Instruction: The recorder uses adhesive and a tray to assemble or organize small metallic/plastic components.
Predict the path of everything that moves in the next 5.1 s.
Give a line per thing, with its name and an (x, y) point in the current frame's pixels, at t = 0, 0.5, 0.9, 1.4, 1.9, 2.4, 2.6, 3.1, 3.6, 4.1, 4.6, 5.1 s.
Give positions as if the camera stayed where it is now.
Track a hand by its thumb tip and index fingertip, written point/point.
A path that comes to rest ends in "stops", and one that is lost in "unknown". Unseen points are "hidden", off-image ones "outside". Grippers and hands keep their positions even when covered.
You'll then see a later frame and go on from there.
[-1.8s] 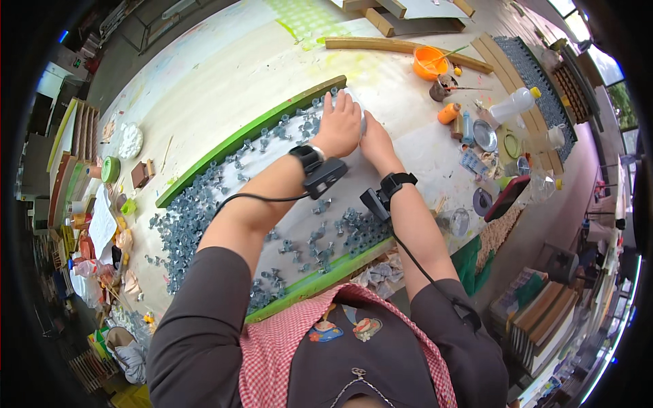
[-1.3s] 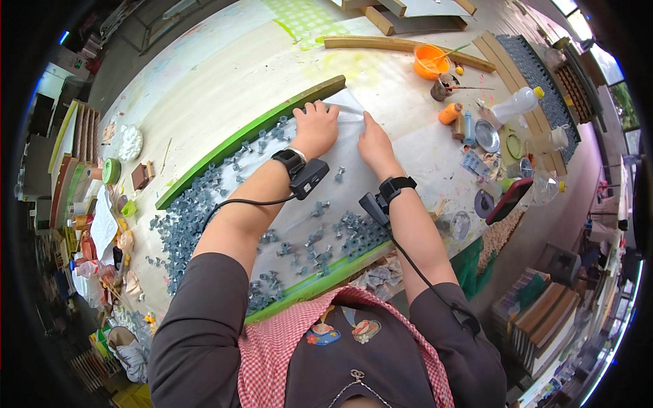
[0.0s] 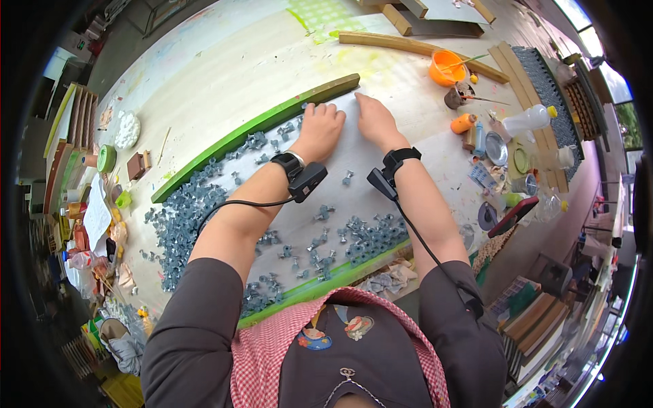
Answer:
pile of small blue-grey plastic pieces: (188, 222) (187, 242) (208, 277) (209, 279) (191, 267) (213, 285) (211, 288) (211, 313) (211, 313) (220, 318) (237, 343) (225, 337)
white liner sheet: (326, 192) (299, 200) (286, 201) (287, 201) (276, 190) (283, 203) (283, 206) (292, 200) (292, 200) (292, 200) (304, 200) (301, 202)
left hand: (335, 128)/(339, 121) (250, 166)/(249, 159) (200, 204)/(197, 195) (188, 207)/(184, 205) (325, 181)/(328, 169) (209, 228)/(205, 220) (192, 241)/(186, 234) (216, 239)/(206, 227) (342, 211)/(343, 182) (410, 233)/(423, 217) (418, 211)/(426, 197) (397, 238)/(402, 221)
right hand: (363, 110)/(359, 93) (362, 111)/(361, 92) (366, 107)/(363, 90) (366, 107)/(364, 90) (365, 110)/(363, 91) (363, 106)/(362, 88) (362, 104)/(362, 86) (400, 82)/(394, 86) (435, 158)/(442, 153) (426, 181)/(423, 178) stops

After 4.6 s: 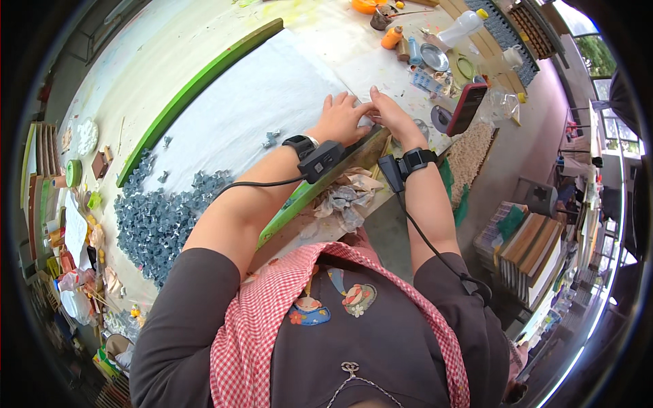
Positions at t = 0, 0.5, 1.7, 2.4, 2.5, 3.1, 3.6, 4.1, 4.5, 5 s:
pile of small blue-grey plastic pieces: (161, 219) (157, 227) (179, 241) (180, 225) (175, 227) (170, 226) (162, 230) (166, 229) (162, 247) (157, 231)
white liner sheet: (245, 124) (243, 128) (248, 143) (256, 132) (253, 132) (252, 131) (247, 137) (252, 141) (243, 134) (253, 149)
left hand: (366, 122)/(371, 107) (351, 151)/(352, 134) (227, 221)/(228, 212) (334, 166)/(343, 160) (313, 174)/(316, 168) (310, 184)/(329, 172) (268, 217)/(278, 209) (201, 242)/(200, 231) (289, 147)/(288, 135) (202, 186)/(202, 178)
right hand: (371, 87)/(365, 98) (368, 88)/(365, 99) (367, 101)/(368, 99) stops

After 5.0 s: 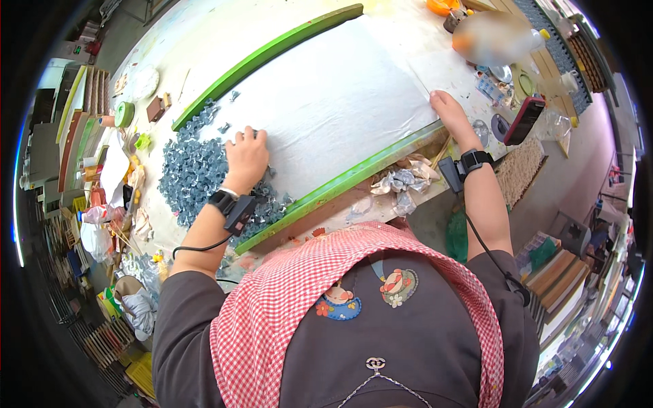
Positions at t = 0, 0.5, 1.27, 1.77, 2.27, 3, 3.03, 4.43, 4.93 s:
pile of small blue-grey plastic pieces: (207, 175) (229, 188) (239, 185) (218, 192) (215, 191) (211, 193) (212, 192) (215, 187) (215, 187)
left hand: (260, 146)/(261, 138) (230, 113)/(226, 106) (194, 153)/(194, 150) (241, 171)/(231, 157) (254, 193)/(248, 182) (284, 186)/(279, 161) (286, 192)/(282, 165) (232, 217)/(232, 208) (233, 199)/(233, 190)
right hand: (431, 94)/(433, 94) (435, 98)/(439, 93) (441, 94)/(443, 92) (442, 94)/(447, 88) (441, 93)/(447, 86) (437, 95)/(444, 87) (437, 95)/(443, 87) (403, 75)/(413, 62) (396, 38)/(402, 31)

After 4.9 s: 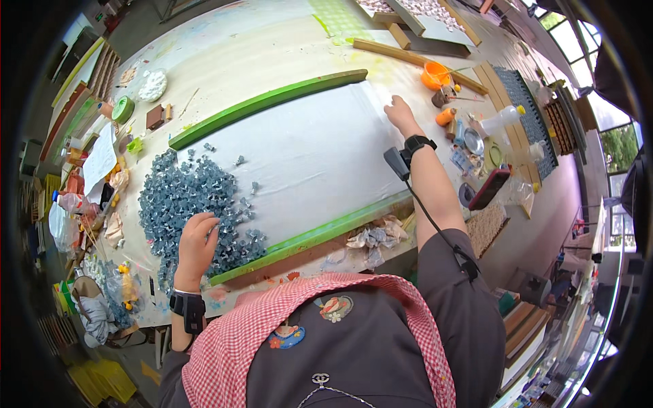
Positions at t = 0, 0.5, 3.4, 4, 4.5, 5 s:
white liner sheet: (301, 163) (296, 177) (315, 176) stops
left hand: (215, 230)/(217, 222) (208, 243)/(208, 234) unknown
right hand: (389, 106)/(395, 99) (370, 92)/(376, 94) (417, 306)/(409, 298) (418, 303)/(412, 298) stops

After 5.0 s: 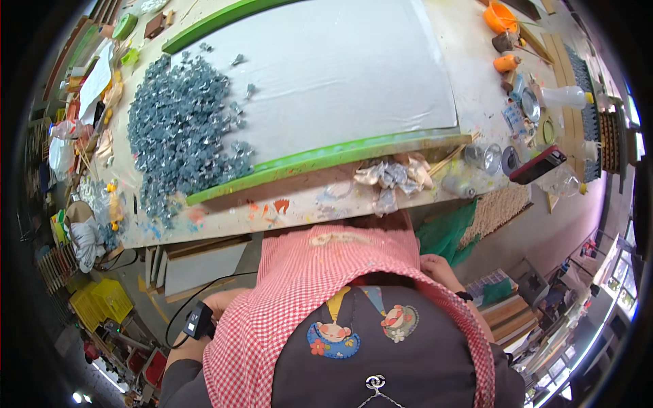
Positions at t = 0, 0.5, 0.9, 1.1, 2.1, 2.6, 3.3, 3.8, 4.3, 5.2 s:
plastic cup of silver adhesive: (484, 157) (484, 157) (484, 157) (484, 157) (484, 157) (484, 157) (484, 157) (484, 157) (484, 157) (497, 164)
pair of wooden chopsticks: (447, 160) (447, 160) (447, 160) (447, 160) (447, 160) (447, 160) (447, 160) (447, 160) (457, 159) (466, 152)
right hand: (422, 264)/(417, 262) (424, 226)/(423, 227) (395, 191)/(394, 185) (368, 193)/(365, 183) (339, 214)/(331, 203) (374, 196)/(365, 186) (396, 179)/(398, 171) (450, 208)/(459, 203) (480, 192)/(494, 184) (485, 167)/(512, 154)

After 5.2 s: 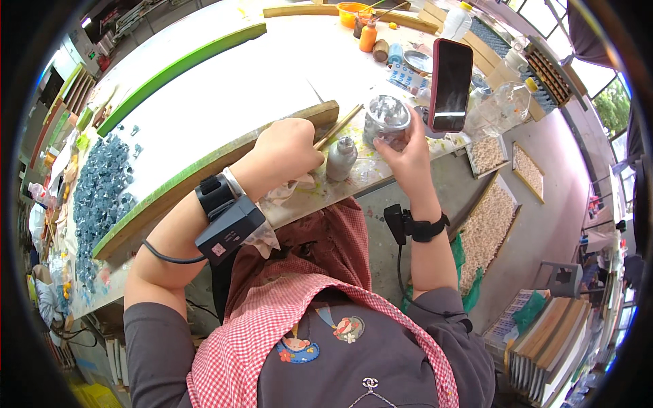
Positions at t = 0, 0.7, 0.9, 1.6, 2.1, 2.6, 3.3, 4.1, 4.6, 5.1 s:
pair of wooden chopsticks: (336, 130) (323, 125) (322, 116) (396, 80) (474, 89) (423, 95) (415, 113) (431, 107) (431, 110) (417, 114)
left hand: (311, 157)/(298, 159) (295, 144)/(289, 146) (291, 140)/(286, 142) (308, 146)/(307, 128) (355, 100)/(338, 103) (368, 105)/(359, 114) (367, 112)/(359, 113) (365, 114)/(356, 116) stops
right hand: (379, 140)/(404, 105) (377, 144)/(406, 105) (387, 143)/(420, 108) (354, 140)/(338, 116) (475, 73)/(459, 77) (408, 94)/(399, 90) (403, 112)/(392, 104) (421, 97)/(408, 88) (425, 96)/(413, 88) (405, 105)/(396, 96)

